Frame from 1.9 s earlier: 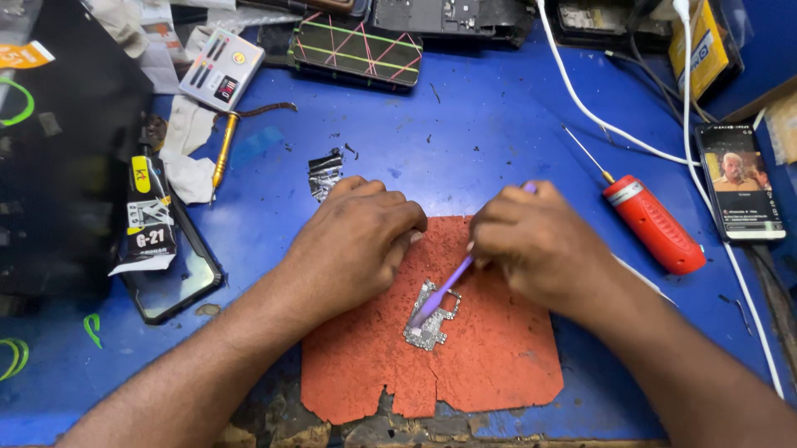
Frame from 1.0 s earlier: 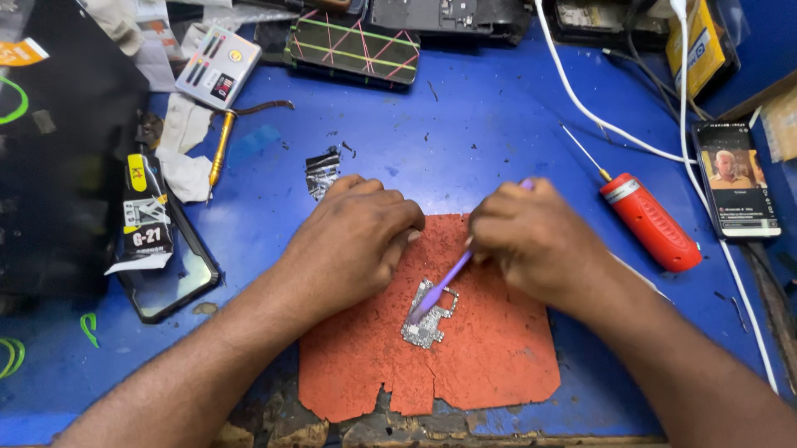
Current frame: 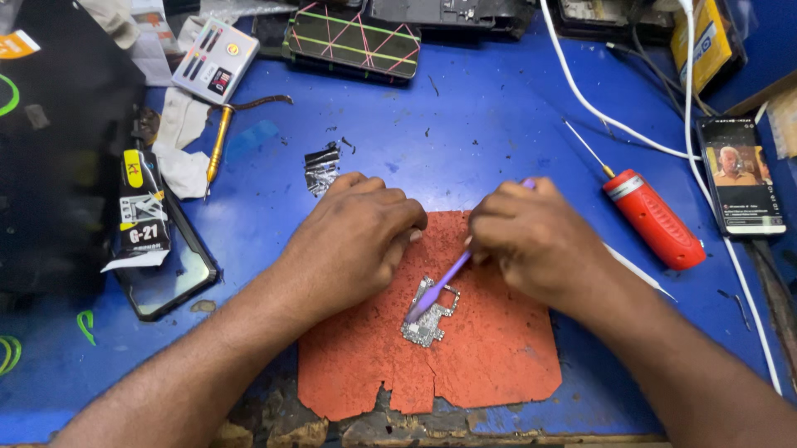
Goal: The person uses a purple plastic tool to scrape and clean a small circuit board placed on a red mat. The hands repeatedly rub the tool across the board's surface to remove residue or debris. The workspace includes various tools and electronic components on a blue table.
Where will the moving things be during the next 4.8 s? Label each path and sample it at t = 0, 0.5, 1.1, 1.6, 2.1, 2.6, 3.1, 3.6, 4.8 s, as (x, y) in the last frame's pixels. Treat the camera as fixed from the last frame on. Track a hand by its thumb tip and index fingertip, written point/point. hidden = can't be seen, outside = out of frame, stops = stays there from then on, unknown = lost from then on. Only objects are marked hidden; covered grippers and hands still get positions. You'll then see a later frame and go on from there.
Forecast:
purple plastic brush: (468, 255) (478, 258) (459, 278) (475, 248) (456, 279) (394, 263) (387, 266) stops
left hand: (404, 240)/(414, 232) (406, 238)/(415, 231) (405, 237)/(416, 227) (403, 238)/(414, 231) (439, 298)/(474, 280) (389, 273)/(386, 265) (400, 288)/(402, 278) (389, 281)/(394, 275) (396, 277)/(396, 277)
right hand: (493, 244)/(488, 255) (495, 260)/(490, 263) (495, 263)/(479, 274) (493, 238)/(486, 245) (480, 261)/(482, 236) (625, 137)/(637, 112) (741, 148)/(761, 133) (741, 129)/(743, 115) (575, 176)/(562, 164)

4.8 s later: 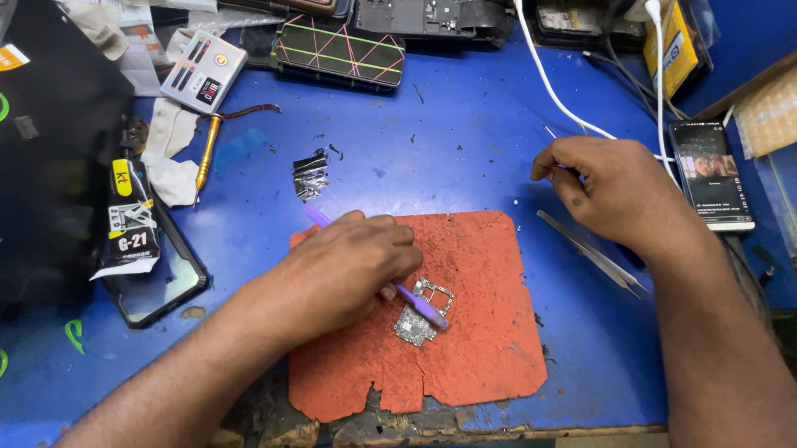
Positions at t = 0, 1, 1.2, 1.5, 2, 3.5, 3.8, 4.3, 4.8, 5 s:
left hand: (384, 278)/(385, 277) (382, 282)/(384, 272) (380, 281)/(393, 279) (377, 283)/(385, 275) (386, 285)/(390, 273) (379, 281)/(395, 278) (388, 286)/(388, 283) (384, 286)/(384, 277) (371, 289)/(379, 277) (370, 288)/(385, 281)
right hand: (555, 177)/(542, 166) (495, 215)/(481, 206) (492, 217)/(479, 205) (492, 219)/(481, 209) stops

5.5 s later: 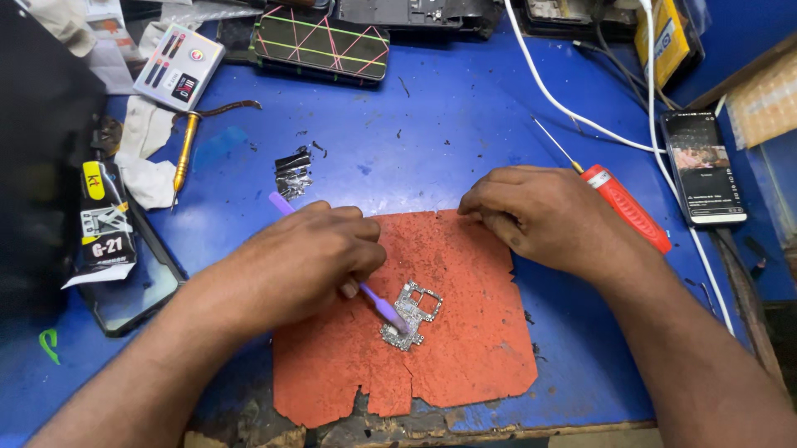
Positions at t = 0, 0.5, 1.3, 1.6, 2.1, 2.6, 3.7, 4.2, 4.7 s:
purple plastic brush: (341, 264) (363, 297) (350, 285) (346, 271) (346, 266) (360, 281) (351, 270) (353, 266) (357, 272)
left hand: (360, 296)/(359, 286) (372, 311)/(369, 304) (356, 305)/(362, 297) (354, 285)/(360, 286) (360, 294)/(366, 284) (371, 300)/(375, 293) (366, 285)/(370, 282) stops

